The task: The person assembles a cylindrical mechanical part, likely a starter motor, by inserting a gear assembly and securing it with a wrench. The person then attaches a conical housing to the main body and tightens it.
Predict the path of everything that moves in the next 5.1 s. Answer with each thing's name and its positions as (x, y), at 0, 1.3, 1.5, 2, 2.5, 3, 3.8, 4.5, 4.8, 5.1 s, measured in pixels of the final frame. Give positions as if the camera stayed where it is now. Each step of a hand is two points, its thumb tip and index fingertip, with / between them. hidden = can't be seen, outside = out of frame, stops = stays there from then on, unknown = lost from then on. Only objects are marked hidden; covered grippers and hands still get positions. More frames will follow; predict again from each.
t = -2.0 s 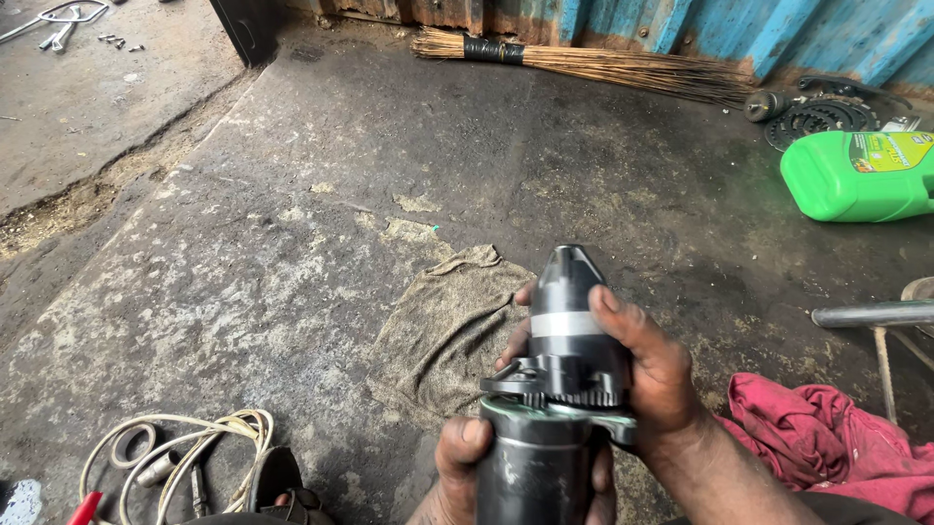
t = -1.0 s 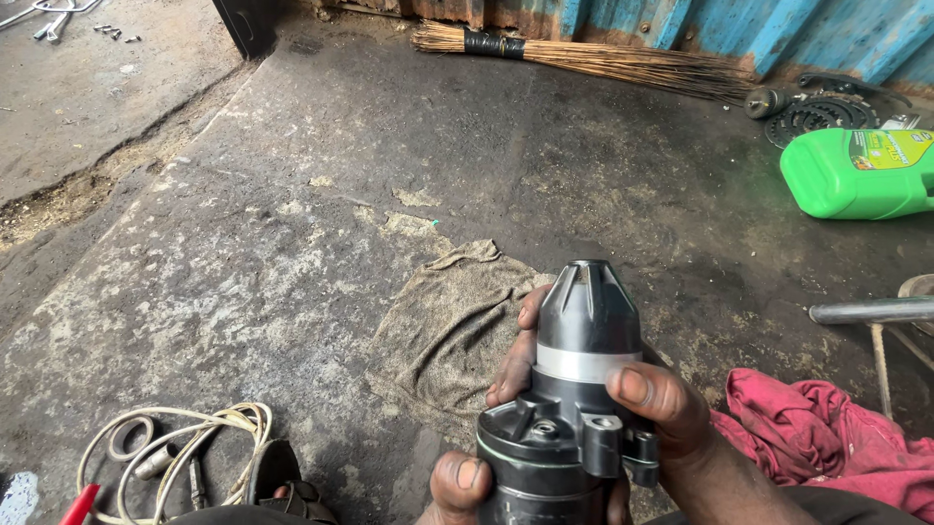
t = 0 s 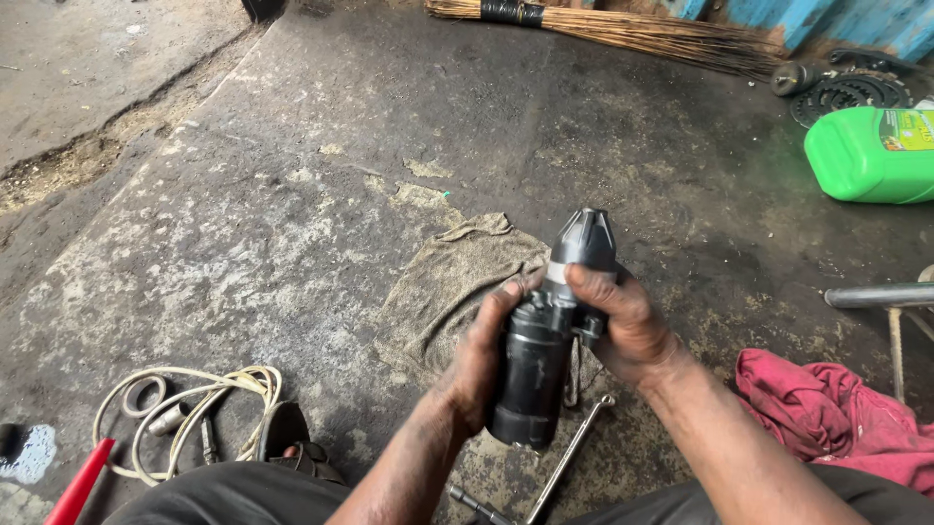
black cylindrical starter motor body: (531, 373) (469, 339) (439, 327) (470, 335) (463, 334) (480, 343) (492, 354) stops
black conical housing with silver band: (582, 267) (434, 232) (382, 236) (414, 232) (396, 230) (422, 232) (443, 240) (448, 238) (448, 231) (456, 237)
dirty beige rag: (460, 292) (544, 314) (490, 263) stops
small steel bolt: hidden (554, 304) (554, 304) (554, 304) (533, 289) (499, 266) (518, 269) (521, 265) (518, 256) (518, 258)
left hand: (506, 288)/(541, 282) (394, 281)/(465, 273) (365, 285)/(432, 274) (385, 282)/(474, 266) (364, 292)/(465, 268) (385, 282)/(492, 276) (406, 277)/(499, 272) (416, 275)/(507, 275) (411, 273)/(496, 268) (420, 277)/(505, 273)
right hand: (570, 276)/(550, 268) (595, 281)/(595, 272) (566, 303)/(554, 290) (559, 297)/(554, 287) (551, 314)/(555, 308) (517, 269)/(510, 264) (537, 265)/(519, 284) (536, 260)/(520, 283) (520, 267)/(518, 274) (528, 263)/(519, 291)

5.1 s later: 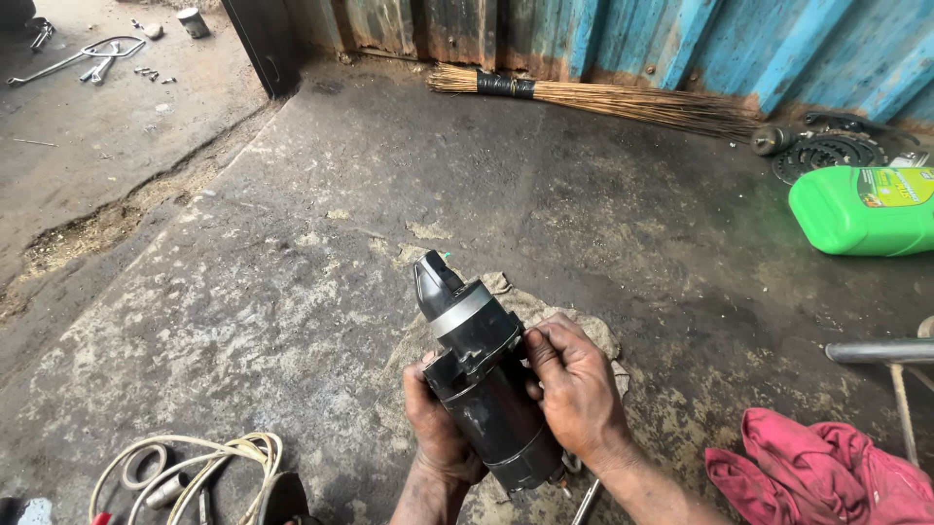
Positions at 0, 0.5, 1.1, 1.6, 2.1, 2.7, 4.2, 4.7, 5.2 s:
black cylindrical starter motor body: (499, 423) (490, 410) (499, 413) (490, 401) (493, 410) (499, 414) stops
black conical housing with silver band: (460, 309) (487, 327) (458, 311) (427, 316) (440, 320) (454, 319) stops
small steel bolt: (520, 327) (521, 330) (522, 333) (488, 323) hidden hidden hidden hidden hidden
small steel bolt: hidden hidden hidden hidden (486, 368) (491, 370) (511, 367) (500, 364) (503, 353)
left hand: (425, 348)/(507, 344) (446, 336)/(485, 343) (399, 332)/(483, 327) (404, 348)/(453, 330) (420, 352)/(456, 332) (434, 342)/(459, 325) (455, 371)/(446, 313) (447, 355)/(454, 317) (447, 353)/(453, 317)
right hand: (530, 334)/(521, 361) (528, 364)/(517, 361) (543, 323)/(535, 365) (568, 384)/(568, 369) (493, 386)/(494, 377) (494, 379)/(500, 368) (517, 381)/(521, 366) (503, 378)/(511, 365) (500, 368)/(505, 367)

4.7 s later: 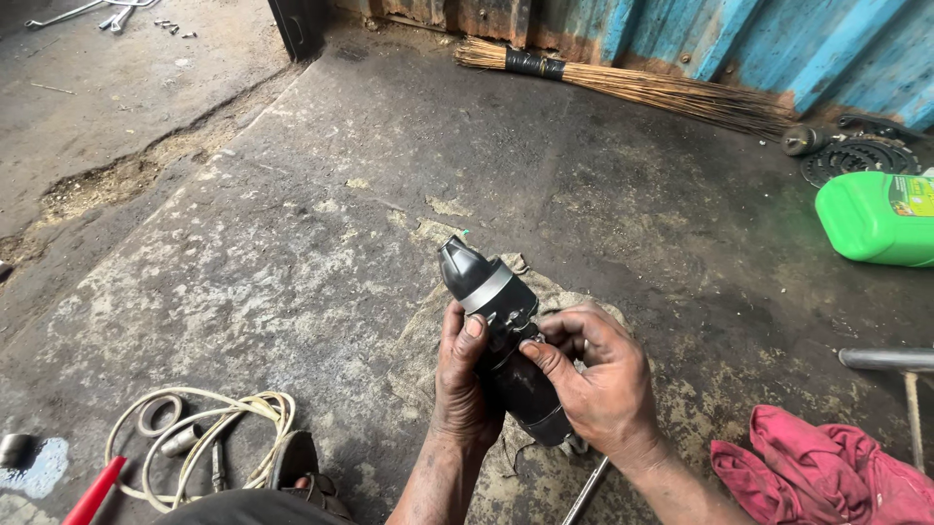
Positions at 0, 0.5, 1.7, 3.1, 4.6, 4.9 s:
black cylindrical starter motor body: (525, 391) (523, 388) (502, 344) (481, 385) stops
black conical housing with silver band: (483, 286) (483, 285) (531, 304) (556, 371) (560, 370) (572, 374)
left hand: (479, 322)/(482, 288) (478, 321)/(481, 287) (554, 370)/(494, 292) (563, 410)/(543, 346) (562, 425)/(535, 330) (535, 430)/(535, 336)
right hand: (531, 350)/(539, 339) (530, 340)/(534, 340) (586, 358)/(580, 333) (549, 361)/(553, 355) (559, 334)/(557, 332) (589, 347)/(579, 341)

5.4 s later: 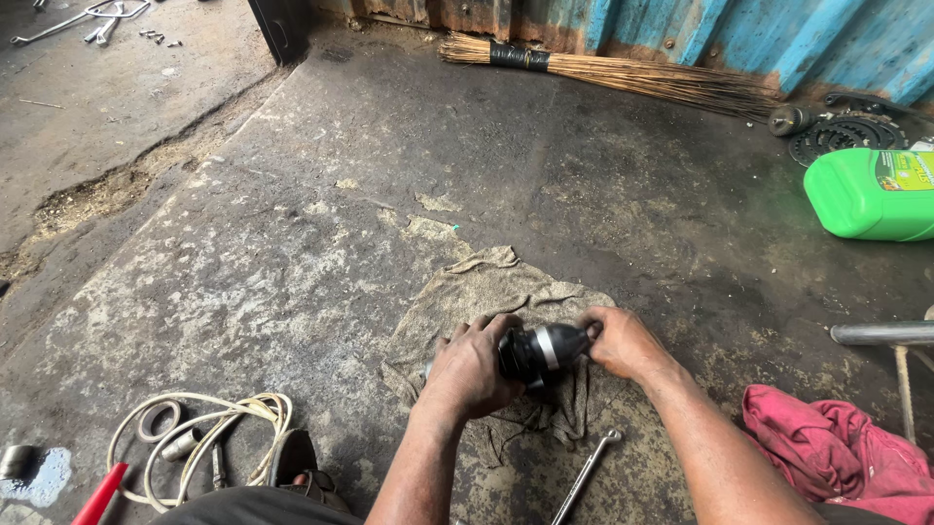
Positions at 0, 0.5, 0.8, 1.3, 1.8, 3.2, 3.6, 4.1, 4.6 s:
black cylindrical starter motor body: (470, 367) (463, 361) (470, 358) (494, 360) (463, 356) (506, 346) (511, 351) (480, 346) (475, 347)
black conical housing with silver band: (550, 347) (545, 341) (536, 347) (536, 351) (552, 335) (557, 337) (566, 335) stops
steel socket driver: hidden hidden outside outside outside (606, 316) (574, 334) stops
left hand: (515, 396)/(516, 321) (515, 387)/(514, 320) (497, 386)/(506, 300) (536, 379)/(524, 338) (537, 365)/(533, 335) (537, 370)/(537, 318) (551, 369)/(542, 331) (551, 349)/(540, 325) (549, 350)/(539, 331)
right hand: (593, 354)/(578, 330) (597, 348)/(593, 332) (559, 345)/(553, 336) (541, 359)/(535, 347) (546, 384)/(547, 382) (620, 315)/(609, 313) (588, 323)/(577, 321) (577, 309)/(580, 321) (586, 298)/(591, 315)

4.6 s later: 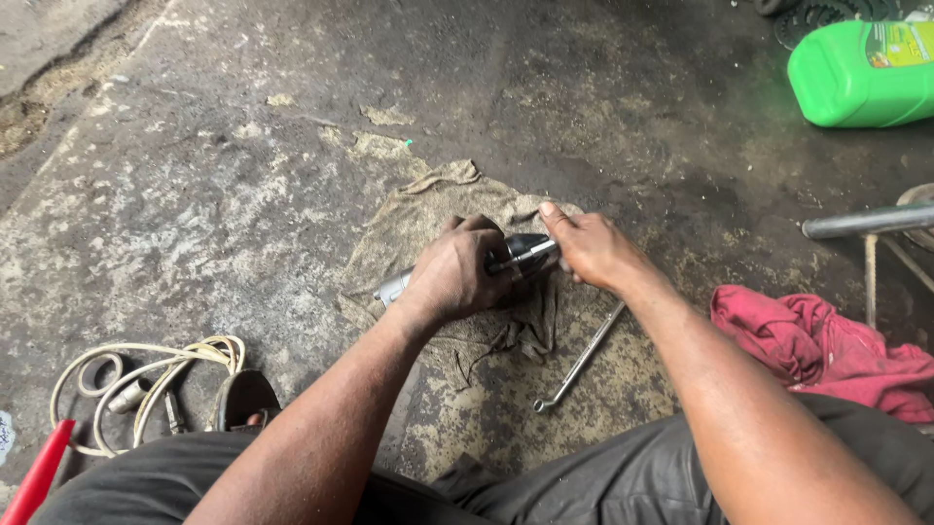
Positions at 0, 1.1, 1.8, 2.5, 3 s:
right hand: (548, 218)/(556, 235) (542, 231)/(563, 264) (539, 233)/(555, 262) (550, 216)/(563, 261) (539, 238)/(551, 263)

